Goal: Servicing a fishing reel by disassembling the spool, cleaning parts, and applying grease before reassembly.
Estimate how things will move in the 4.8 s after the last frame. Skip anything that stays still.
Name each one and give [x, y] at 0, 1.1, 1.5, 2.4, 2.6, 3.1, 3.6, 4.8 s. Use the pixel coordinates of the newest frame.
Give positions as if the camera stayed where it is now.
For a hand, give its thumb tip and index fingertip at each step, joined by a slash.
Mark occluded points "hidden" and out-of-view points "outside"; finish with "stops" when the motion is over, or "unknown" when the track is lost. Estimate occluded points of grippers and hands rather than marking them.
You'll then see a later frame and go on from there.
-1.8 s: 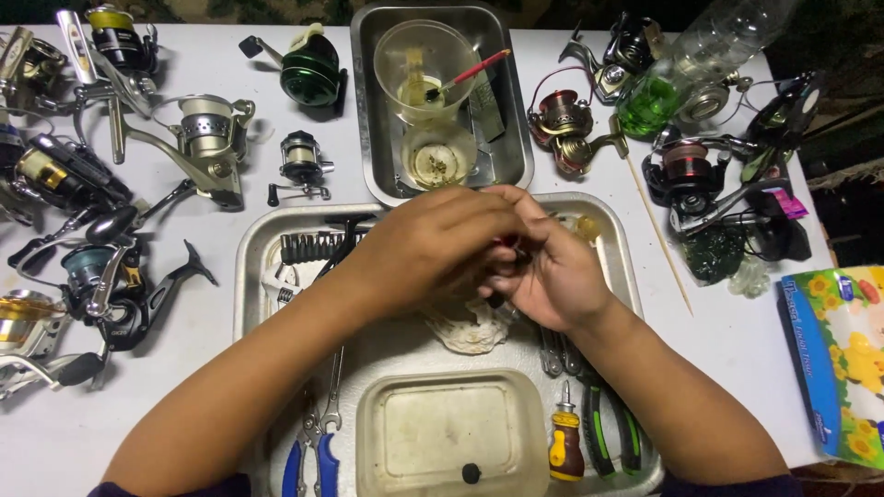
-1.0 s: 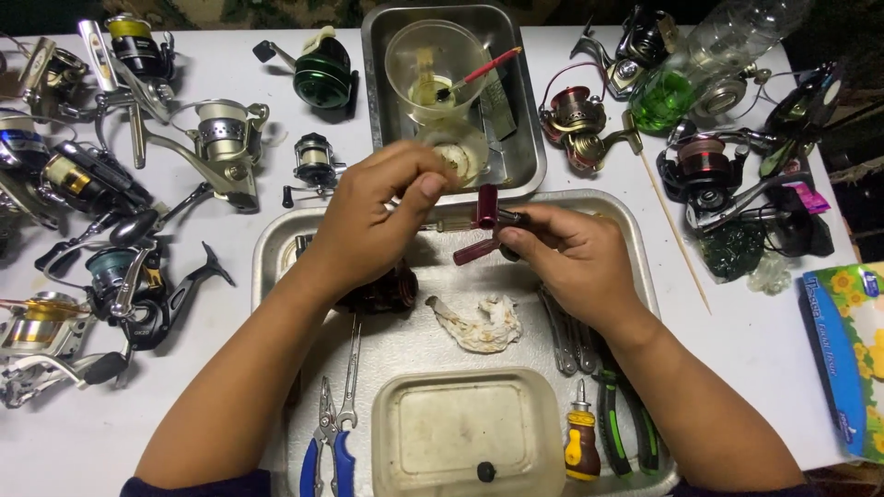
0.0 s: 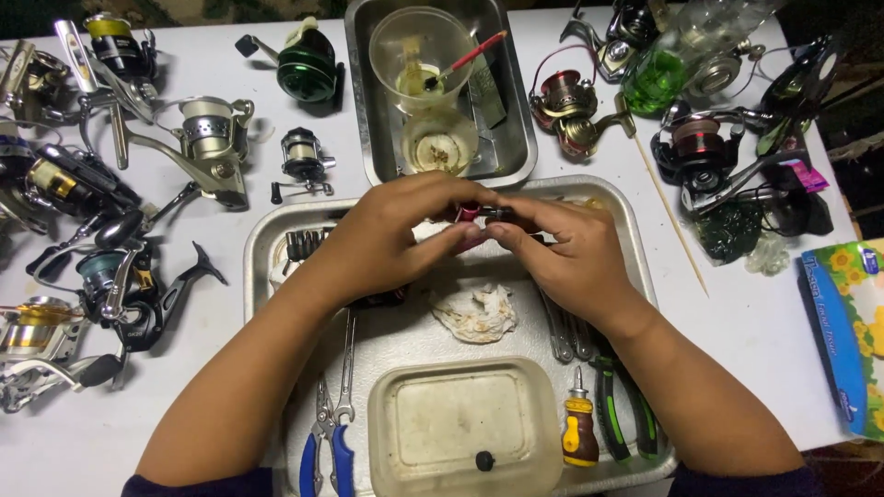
black reel handle with pink knob: [489, 214] [529, 213] [504, 284] [460, 407] stops
small black screw cap: [485, 460] [485, 460] [485, 460] hidden hidden [499, 169] [483, 182] hidden
left hand: [479, 236]/[493, 200] [463, 211]/[475, 162] [377, 216]/[400, 163] [378, 290]/[404, 284] [414, 250]/[444, 245] [451, 159]/[506, 141] [471, 188]/[484, 159] [467, 198]/[472, 174]
right hand: [494, 229]/[489, 201] [554, 225]/[549, 208] [561, 368]/[504, 307] [487, 483]/[482, 479] [490, 470]/[500, 473] [511, 184]/[513, 162] [498, 183]/[499, 180] [471, 190]/[475, 187]

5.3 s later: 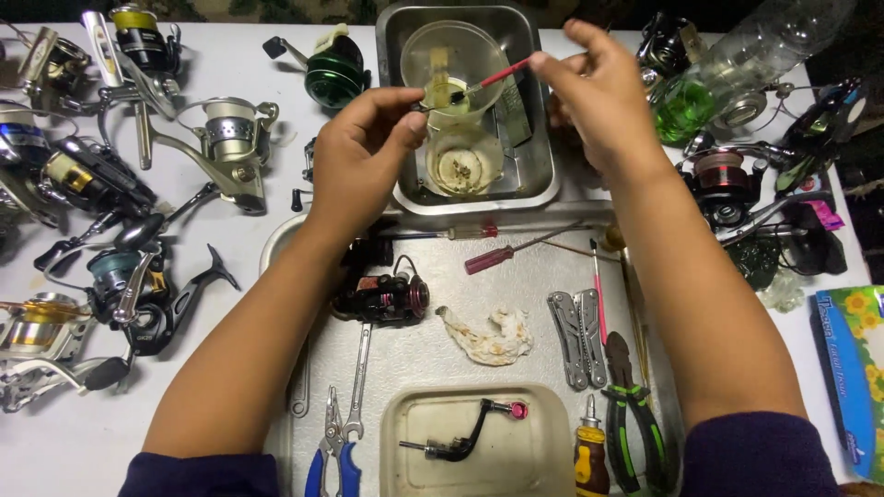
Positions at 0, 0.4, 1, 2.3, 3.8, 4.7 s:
small black screw cap: [420, 109] [413, 112] [418, 115] [435, 67] [444, 67] [448, 51]
red-handled paintbrush: [497, 76] [492, 69] [495, 51] [508, 79] [511, 79] [548, 40]
left hand: [421, 119]/[421, 96] [404, 115]/[418, 90] [423, 130]/[430, 105] [438, 85]/[438, 61] [448, 81]/[443, 52] [438, 56]/[449, 38]
right hand: [538, 56]/[562, 25] [506, 51]/[504, 61] [505, 41]/[502, 42] [518, 87]/[514, 82] [522, 95]/[521, 88] [581, 53]/[574, 43]

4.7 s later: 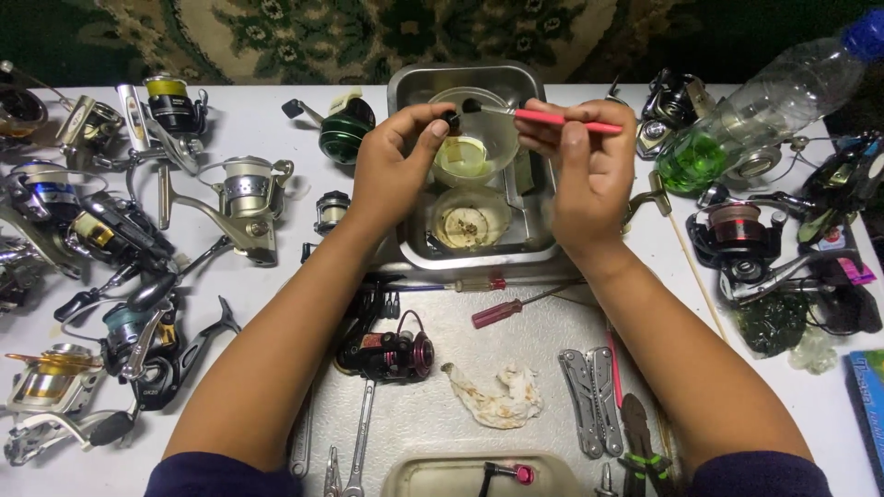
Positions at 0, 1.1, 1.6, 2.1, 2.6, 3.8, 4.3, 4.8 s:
small black screw cap: [450, 120] [455, 123] [458, 130] [448, 126] [458, 124] [461, 135] stops
red-handled paintbrush: [544, 117] [517, 159] [552, 126] [512, 138] [538, 114] [536, 131] [522, 139] [520, 148]
left hand: [441, 122]/[452, 105] [445, 126]/[450, 102] [460, 142]/[455, 117] [447, 136]/[446, 112] [452, 134]/[453, 111] [458, 143]/[457, 122] [461, 148]/[460, 129] [462, 148]/[463, 123]
right hand: [580, 125]/[574, 114] [521, 172]/[522, 169] [554, 122]/[585, 115] [506, 143]/[508, 136] [553, 114]/[555, 109] [549, 121]/[551, 121] [517, 142]/[516, 137] [515, 143]/[527, 126]

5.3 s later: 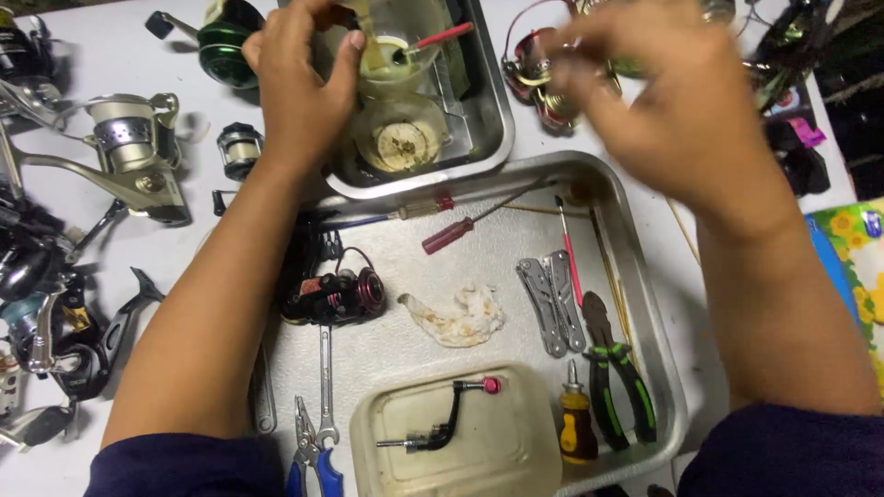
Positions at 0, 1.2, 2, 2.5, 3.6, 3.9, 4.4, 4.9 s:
small black screw cap: [354, 23] hidden [410, 48] [451, 89] [453, 97] [432, 73] [430, 85] [433, 105]
stained crumpled white tissue: [456, 318] [424, 310] [452, 124] [459, 126] [453, 130] [424, 134] [430, 146] [436, 154]
left hand: [357, 36]/[343, 16] [346, 32]/[313, 11] [419, 74]/[412, 26] [450, 105]/[450, 71] [458, 118]/[457, 87] [429, 96]/[426, 66] [430, 100]/[426, 73] [438, 117]/[438, 93]
right hand: [559, 67]/[546, 49] [417, 315]/[440, 308] [458, 79]/[466, 57] [466, 83]/[458, 89] [473, 97]/[465, 101] [449, 78]/[444, 86] [446, 83]/[440, 88] [446, 96]/[445, 102]

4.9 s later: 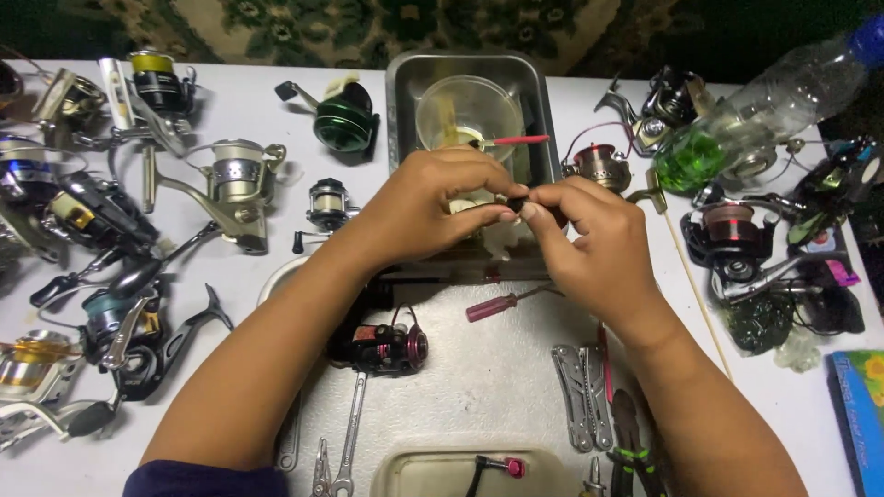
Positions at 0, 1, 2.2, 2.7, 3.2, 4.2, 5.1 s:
small black screw cap: [517, 203] [508, 178] [519, 185] [485, 162] [474, 150] [486, 164] [492, 175]
stained crumpled white tissue: [500, 237] [530, 227] [510, 381] stops
short thin wooden stick: [582, 303] [582, 303] [582, 303] [582, 303] [596, 304] [562, 164] [550, 174]
left hand: [519, 214]/[524, 196] [509, 197]/[507, 167] [512, 198]/[518, 168] [483, 177]/[487, 146] [470, 161]/[477, 133] [479, 177]/[493, 147] [483, 184]/[498, 160]
right hand: [528, 197]/[525, 202] [563, 197]/[557, 180] [648, 176]/[642, 206] [600, 312]/[605, 310] [608, 316]/[604, 322] [535, 169]/[558, 158] [528, 178]/[539, 172]

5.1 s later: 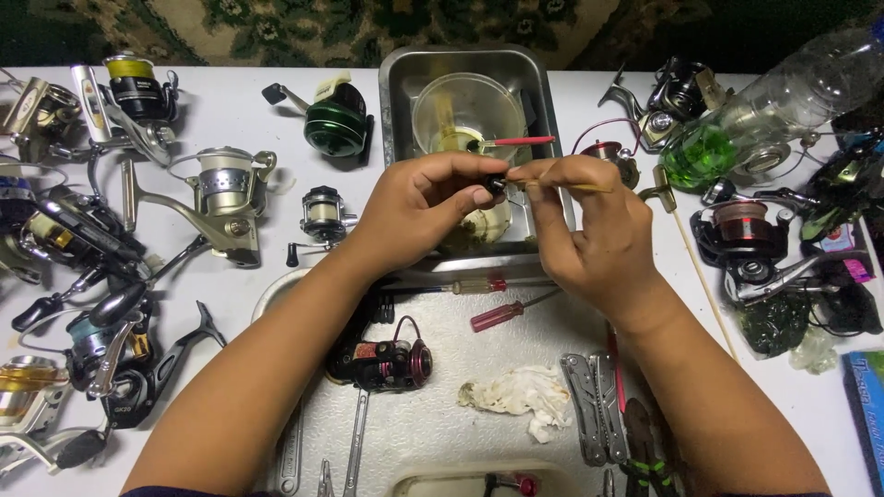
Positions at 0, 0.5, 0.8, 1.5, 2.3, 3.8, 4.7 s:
small black screw cap: [496, 184] [494, 179] [494, 181] [487, 185] [484, 186] [477, 187] [473, 182]
short thin wooden stick: [559, 185] [559, 182] [549, 192] [539, 189] [535, 187] [540, 172] [538, 163]
left hand: [487, 194]/[502, 167] [490, 194]/[492, 165] [485, 191]/[486, 164] [485, 200]/[495, 158] [483, 205]/[482, 167] [483, 203]/[485, 158] [471, 192]/[482, 141]
right hand: [535, 188]/[548, 182] [537, 186]/[551, 176] [524, 186]/[532, 188] [519, 182]/[525, 186] [511, 180]/[517, 185] [523, 177]/[532, 171] [529, 166]/[538, 154]

